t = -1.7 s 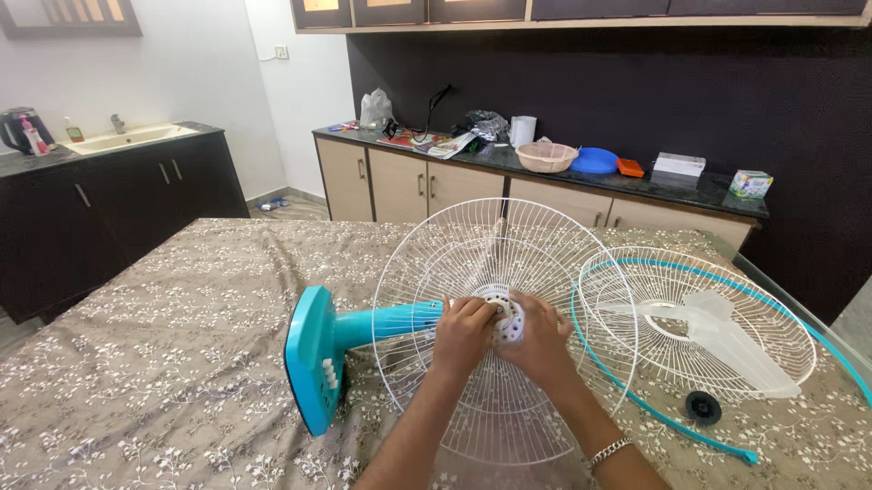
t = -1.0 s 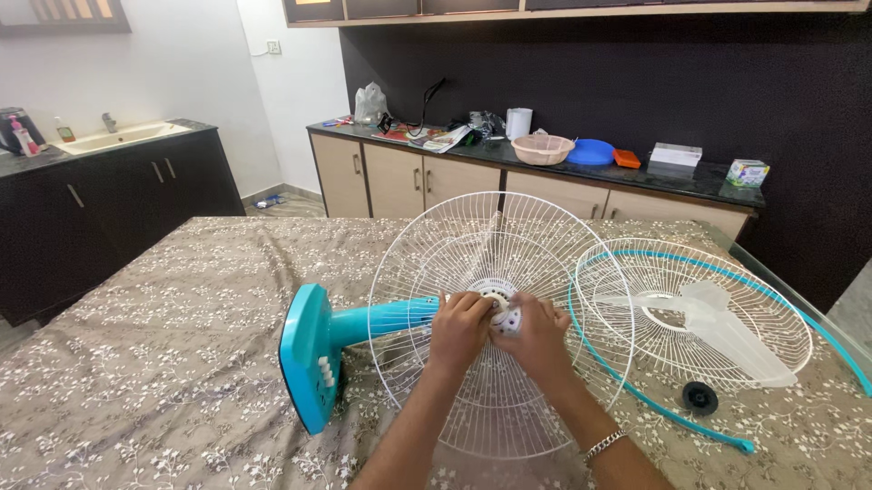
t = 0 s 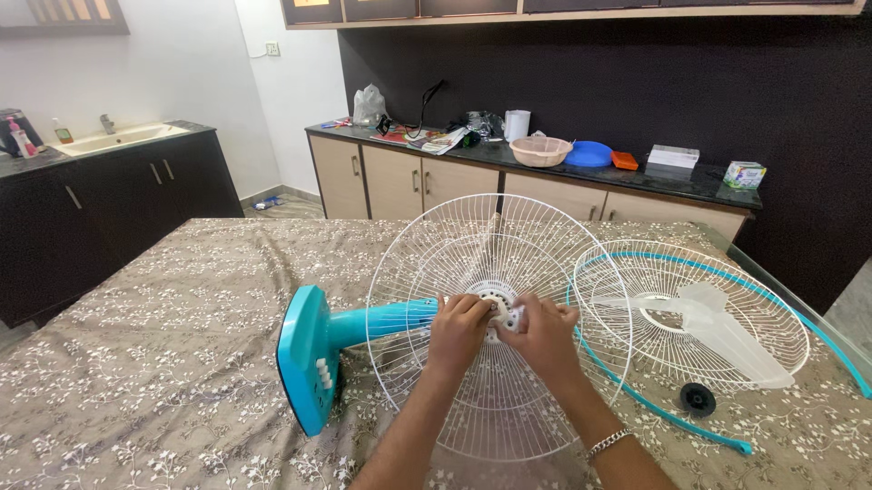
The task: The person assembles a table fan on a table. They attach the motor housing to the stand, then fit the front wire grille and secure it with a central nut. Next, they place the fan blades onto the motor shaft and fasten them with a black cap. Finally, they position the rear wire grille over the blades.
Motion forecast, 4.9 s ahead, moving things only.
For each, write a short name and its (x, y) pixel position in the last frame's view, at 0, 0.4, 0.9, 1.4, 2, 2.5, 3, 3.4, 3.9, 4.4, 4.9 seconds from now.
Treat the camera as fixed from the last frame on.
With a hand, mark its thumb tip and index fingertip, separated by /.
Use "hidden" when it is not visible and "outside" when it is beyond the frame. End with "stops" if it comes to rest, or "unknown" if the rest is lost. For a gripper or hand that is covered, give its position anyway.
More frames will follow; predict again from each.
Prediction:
left hand: (495, 314)/(491, 306) (492, 313)/(491, 305) (497, 315)/(492, 306) (506, 316)/(503, 313) (515, 342)/(498, 305) (510, 335)/(497, 302) (514, 339)/(499, 298) (497, 334)/(495, 294) (517, 333)/(497, 304) (497, 331)/(494, 304) (514, 333)/(496, 299)
right hand: (491, 336)/(513, 308) (491, 335)/(510, 311) (616, 297)/(624, 282) (607, 276)/(612, 260) (524, 330)/(521, 316) (504, 332)/(501, 305) (495, 329)/(499, 291) (494, 319)/(494, 294) (500, 334)/(509, 308) (496, 324)/(507, 331) (507, 329)/(505, 307)

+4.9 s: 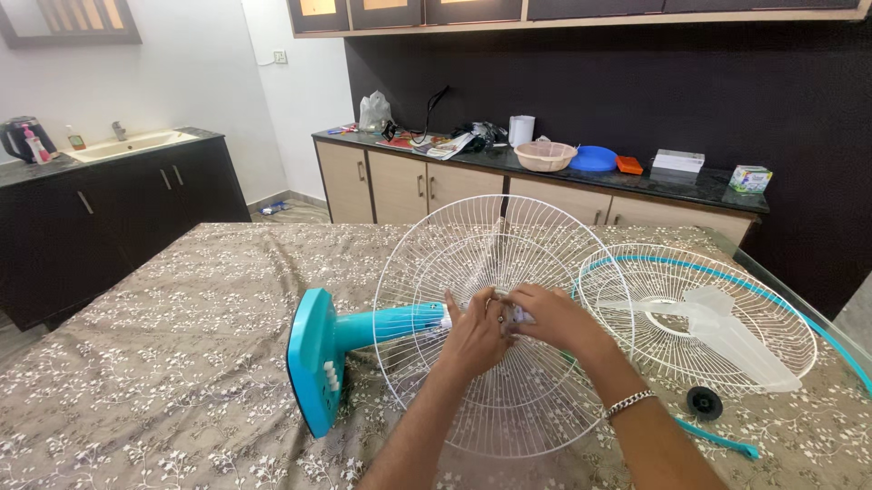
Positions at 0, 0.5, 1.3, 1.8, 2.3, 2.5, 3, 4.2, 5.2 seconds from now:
left hand: (518, 337)/(500, 302) (509, 335)/(501, 308) (518, 336)/(498, 307) (509, 331)/(497, 308) (500, 322)/(501, 313) (501, 323)/(499, 316) (500, 323)/(502, 315) (456, 322)/(441, 310) (400, 358)/(426, 344)
right hand: (511, 333)/(509, 310) (501, 329)/(512, 333) (501, 334)/(515, 313) (503, 325)/(515, 331) (504, 337)/(508, 304) (497, 340)/(514, 313) (489, 333)/(507, 318) (481, 329)/(514, 332) (486, 335)/(515, 321)

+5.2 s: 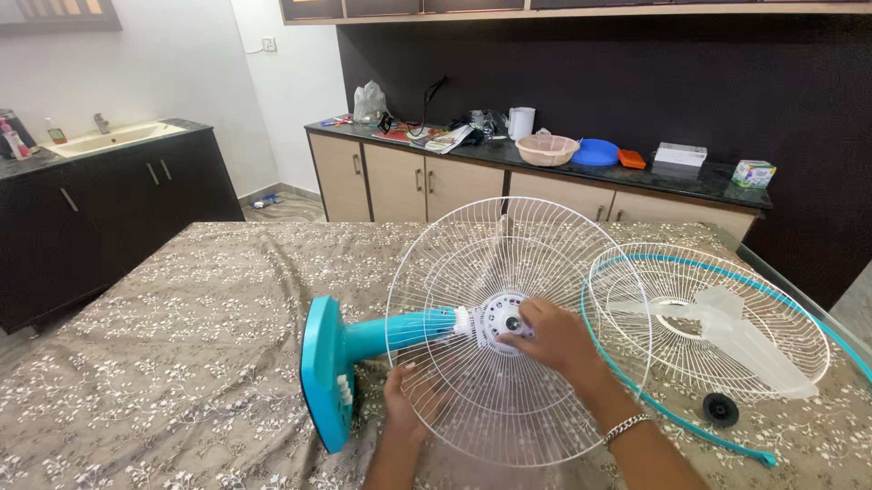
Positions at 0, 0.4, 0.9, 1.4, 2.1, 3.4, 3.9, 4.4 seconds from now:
white wire fan grille: (516, 325) (522, 319) (520, 323) (516, 324) (528, 335) (537, 340) (532, 334) (521, 330)
white plastic lock nut: (512, 323) (517, 317) (516, 318) (511, 320) (525, 332) (532, 334) (529, 328) (518, 325)
left hand: (409, 365)/(434, 350) (412, 360)/(437, 343) (408, 351)/(437, 341) (372, 333)/(426, 323) (378, 335)/(433, 323) (386, 326)/(442, 319) (384, 332)/(431, 334) (496, 340)/(485, 313)
right hand: (499, 342)/(529, 327) (502, 334)/(520, 301) (506, 336)/(513, 303) (499, 336)/(509, 306) (513, 351)/(525, 309) (519, 353)/(532, 309) (510, 338)/(540, 322) (527, 345)/(523, 310)

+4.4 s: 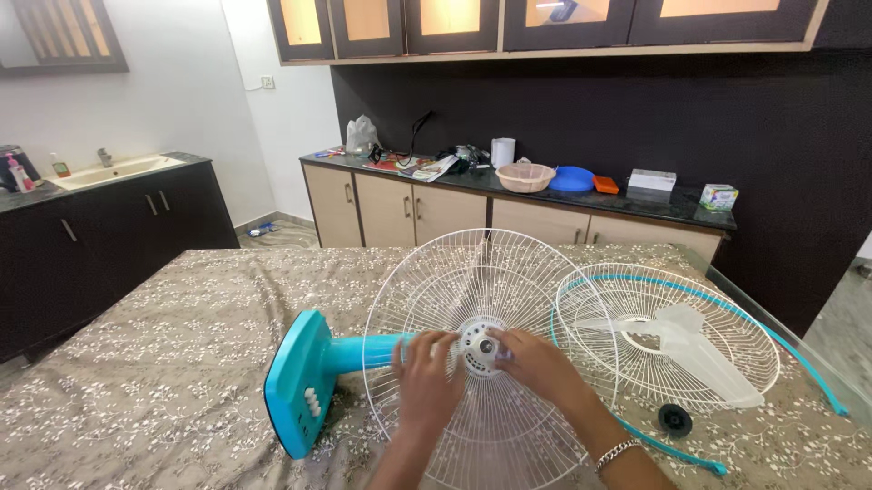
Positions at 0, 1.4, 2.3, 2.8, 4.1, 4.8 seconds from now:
left hand: (463, 362)/(451, 336) (490, 356)/(486, 348) stops

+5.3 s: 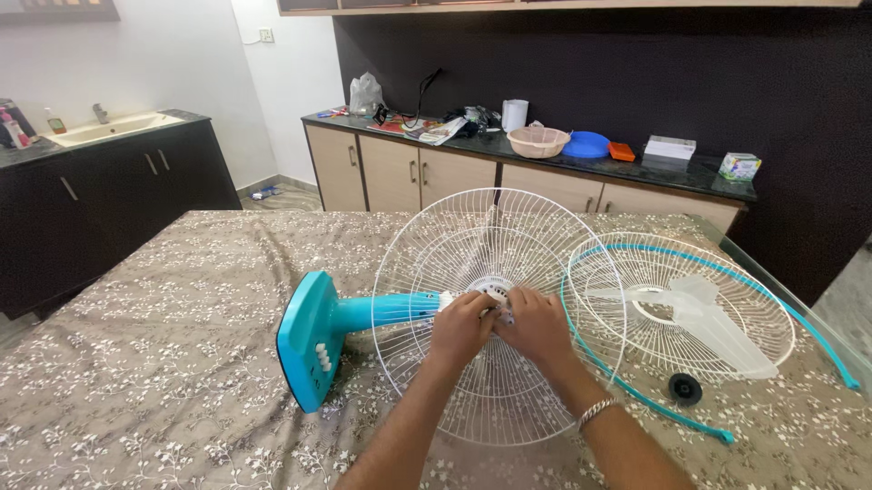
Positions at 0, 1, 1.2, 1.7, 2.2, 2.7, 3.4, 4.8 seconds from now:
translucent three-blade propeller: (692, 304) (692, 304) (692, 304) (692, 304) (692, 304) (692, 304) (692, 304) (537, 282)
left hand: (497, 311)/(493, 306) (499, 314)/(497, 308) (500, 313)/(497, 308) (428, 317)/(406, 304) (384, 340)/(393, 343) (380, 335)/(404, 330) (371, 330)/(378, 328) (404, 263)/(447, 268)
right hand: (493, 318)/(511, 299) (494, 321)/(509, 326) (498, 317)/(507, 325) (558, 293)/(564, 299) (645, 338)/(651, 344) (667, 387)/(723, 389) (663, 384)/(683, 385) (598, 322)/(608, 256)

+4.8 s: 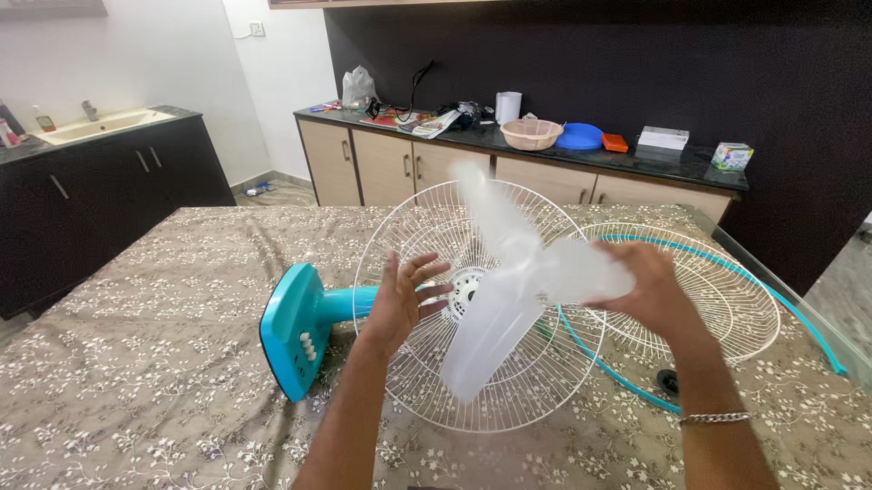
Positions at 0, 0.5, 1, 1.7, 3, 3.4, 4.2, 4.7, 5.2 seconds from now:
translucent three-blade propeller: (525, 272) (480, 288) (469, 284) (474, 287) (472, 284) (471, 285) (470, 286) (466, 292) (471, 295)
black round cap: (668, 381) (668, 381) (668, 381) (671, 383) (607, 284) (496, 283) (484, 290) (471, 298) (470, 299)
left hand: (391, 256)/(435, 260) (471, 292)/(463, 291) (460, 283)/(458, 284) (465, 284)/(463, 286) (458, 280)/(458, 280) (460, 280)/(460, 282) (463, 287)/(434, 275) (382, 297)/(341, 288) (448, 311)/(450, 283)
right hand: (585, 311)/(595, 245) (538, 329)/(537, 269) (623, 277)/(636, 276) (654, 364)/(683, 374) (599, 284)/(588, 275) (500, 287)/(494, 266) (489, 304)/(484, 289) (471, 318)/(476, 301) (474, 321)/(478, 293)

